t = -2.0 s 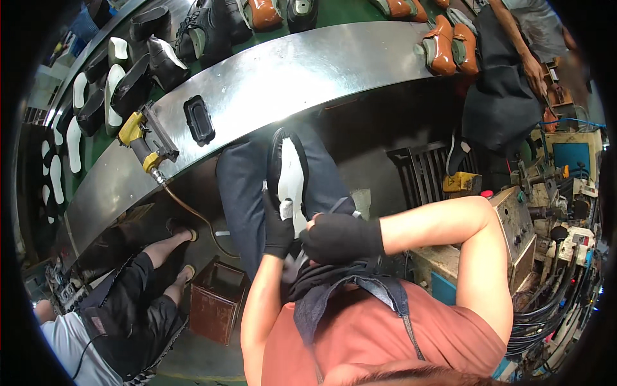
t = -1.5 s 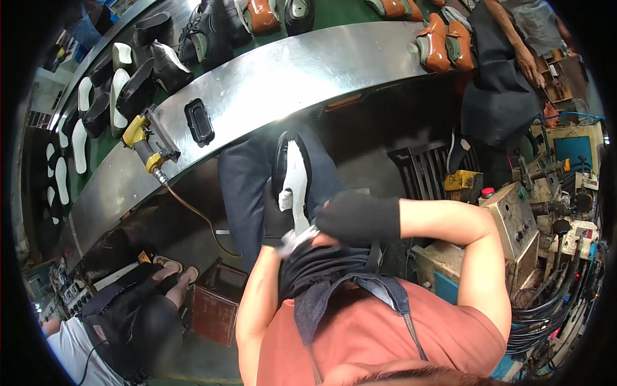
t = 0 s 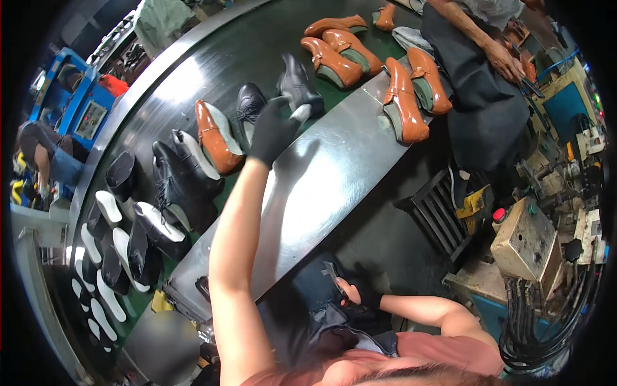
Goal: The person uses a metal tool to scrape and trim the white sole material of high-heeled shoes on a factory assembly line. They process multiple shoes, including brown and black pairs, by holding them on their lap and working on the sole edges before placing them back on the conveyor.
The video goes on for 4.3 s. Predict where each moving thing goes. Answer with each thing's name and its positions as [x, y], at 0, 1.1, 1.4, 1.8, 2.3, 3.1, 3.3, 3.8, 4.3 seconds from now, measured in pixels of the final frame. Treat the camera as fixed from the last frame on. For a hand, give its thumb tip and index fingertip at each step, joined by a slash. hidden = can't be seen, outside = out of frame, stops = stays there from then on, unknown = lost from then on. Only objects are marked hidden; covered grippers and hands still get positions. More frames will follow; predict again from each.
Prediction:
metal lasting pliers: [335, 279] [336, 280] [354, 284] [336, 316] [314, 339] [363, 366] [360, 363] [326, 314] [323, 310]
black shoe with white insole: [251, 108] [236, 125] [245, 276] [289, 315] [299, 300] [339, 351] [339, 347] [316, 297] [317, 287]
left hand: [294, 114]/[278, 102] [257, 162]/[243, 147] [234, 339]/[224, 319] [271, 352]/[262, 341] [247, 333]/[287, 311] [310, 368]/[311, 352] [295, 373]/[301, 338] [304, 326]/[286, 314] [314, 322]/[301, 311]
right hand: [336, 279]/[340, 299] [341, 276]/[342, 295] [356, 286]/[353, 299] [345, 324]/[343, 328] [320, 340]/[320, 350] [366, 374]/[365, 365] [364, 371]/[362, 363] [322, 310]/[328, 317] [331, 318]/[347, 305]

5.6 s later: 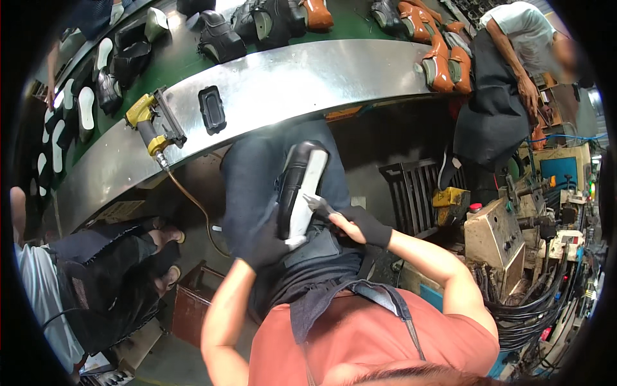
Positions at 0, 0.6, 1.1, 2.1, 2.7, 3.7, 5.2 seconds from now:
metal lasting pliers: [326, 209] [334, 206] [320, 207] [321, 195] [322, 206] [321, 196] [344, 201]
black shoe with white insole: [302, 191] [315, 186] [301, 182] [302, 183] [299, 185] [303, 179] [294, 186]
left hand: [299, 236]/[283, 200] [299, 206]/[290, 188] [292, 195]/[275, 177] [278, 179]/[289, 175] [272, 184]/[288, 180] [290, 188]/[274, 173] [307, 199]/[280, 159]
right hand: [331, 218]/[337, 228] [343, 215]/[347, 224] [328, 210]/[340, 215] [330, 206]/[340, 202] [329, 204]/[315, 219] [329, 204]/[341, 195] [347, 200]/[333, 213]

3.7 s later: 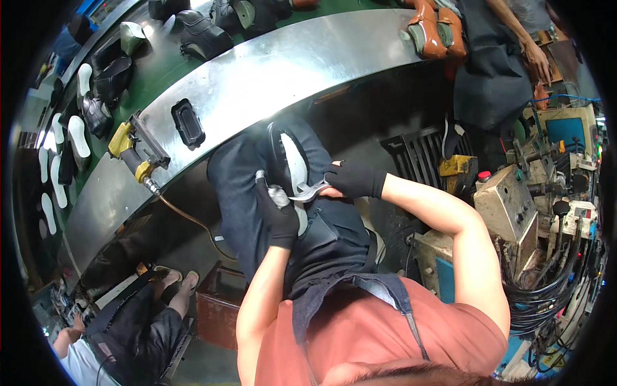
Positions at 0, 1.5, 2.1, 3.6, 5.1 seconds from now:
metal lasting pliers: [314, 189] [340, 190] [321, 164] [337, 168] [289, 195]
black shoe with white insole: [292, 177] [283, 187] outside stops
black shoe with white insole: [254, 14] [254, 14] [254, 14] [239, 200] [271, 198]
left hand: [280, 188]/[263, 174] [299, 197]/[265, 160] outside [211, 202]/[189, 177] [229, 167]/[263, 159]
right hand: [324, 197]/[335, 184] [342, 189]/[331, 203] [321, 164]/[321, 181] [340, 172]/[338, 195] [293, 205]/[299, 226]

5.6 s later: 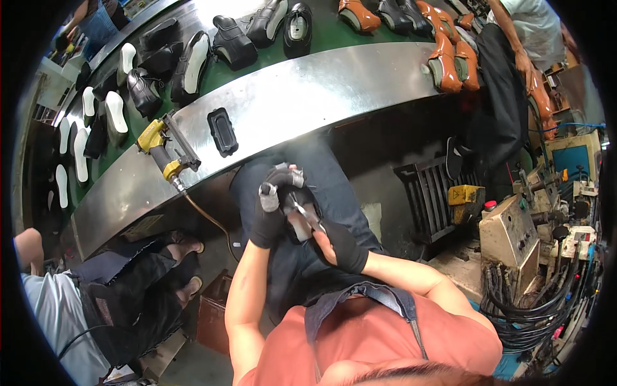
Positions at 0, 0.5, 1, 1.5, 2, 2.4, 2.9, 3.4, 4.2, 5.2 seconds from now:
metal lasting pliers: [310, 218] [341, 278] [326, 254] [328, 251] [332, 214] [332, 201] [338, 213] [330, 194] [328, 225] [342, 227]
black shoe with white insole: [297, 210] [308, 251] [296, 237] [298, 235] [302, 213] [314, 211] [312, 207] [311, 198] [309, 210] [305, 194]
left hand: [273, 189]/[298, 182] [266, 245]/[300, 219] [293, 237]/[288, 222] [288, 231]/[291, 215] [271, 212]/[285, 200] [316, 219]/[290, 203] [317, 221]/[293, 205] [321, 217]/[295, 201] [316, 233]/[296, 218] [305, 214]/[283, 197]
right hand: [314, 238]/[312, 234] [341, 283]/[337, 273] [324, 266]/[323, 257] [324, 258]/[322, 253] [338, 230]/[329, 245] [333, 194]/[322, 212] [343, 216]/[341, 231] [340, 202]/[355, 191] [337, 229]/[346, 226] [358, 237]/[362, 238]

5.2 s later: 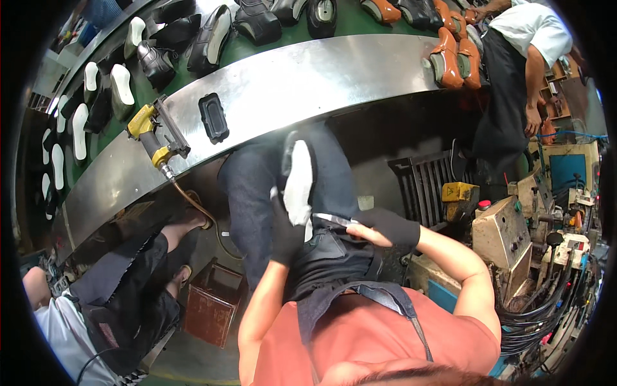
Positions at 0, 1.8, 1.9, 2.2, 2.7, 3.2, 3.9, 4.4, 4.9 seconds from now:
metal lasting pliers: [335, 220] [328, 201] [330, 201] [332, 199] [347, 192] [352, 194] [335, 195] [324, 184] [327, 185]
black shoe with white insole: [298, 183] [296, 186] [298, 186] [299, 189] [293, 195] [298, 222] [311, 204] [306, 192] [296, 200]
left hand: [297, 204]/[275, 186] [304, 223]/[296, 192] [300, 220]/[297, 192] [285, 182]/[291, 177] [324, 244]/[280, 213] [306, 193]/[287, 169] [317, 204]/[289, 183] [316, 207]/[284, 187] [291, 188]/[271, 174]
right hand: [350, 231]/[354, 232] [338, 212]/[349, 206] [344, 207]/[357, 204] [347, 210]/[355, 212] [353, 197]/[353, 212] [362, 206]/[362, 220] [346, 201]/[353, 207] [335, 190]/[351, 179] [341, 193]/[360, 180]

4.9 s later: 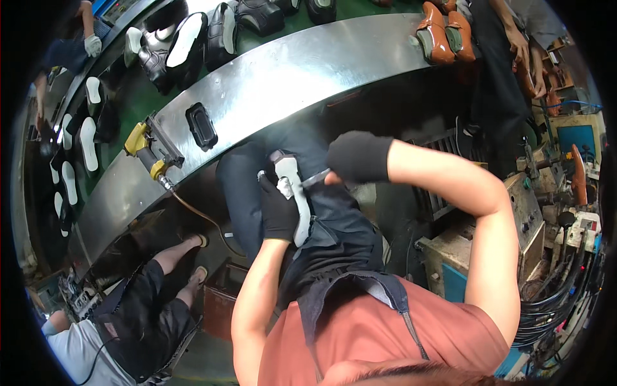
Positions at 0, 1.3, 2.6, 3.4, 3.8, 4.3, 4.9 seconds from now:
metal lasting pliers: [314, 179] [304, 183] [351, 159] [338, 159] [336, 170] [327, 162] [329, 166]
black shoe with white insole: [291, 196] [293, 192] [296, 199] [283, 195] [132, 90] [148, 49] [148, 49]
black lace-up shoe: [321, 10] [321, 10] [321, 10] [321, 10] [321, 10] [321, 10] outside
left hand: [284, 184]/[264, 174] [301, 198]/[266, 180] [312, 226]/[278, 199] [294, 226]/[267, 195] [126, 94]/[126, 92] [364, 9]/[330, 0] [350, 11]/[335, 1]
right hand: [329, 185]/[348, 170] [312, 185]/[329, 173] [342, 179]/[346, 190] [325, 181]/[336, 192] [323, 181]/[330, 187] [315, 170]/[324, 181] [318, 175]/[326, 185]

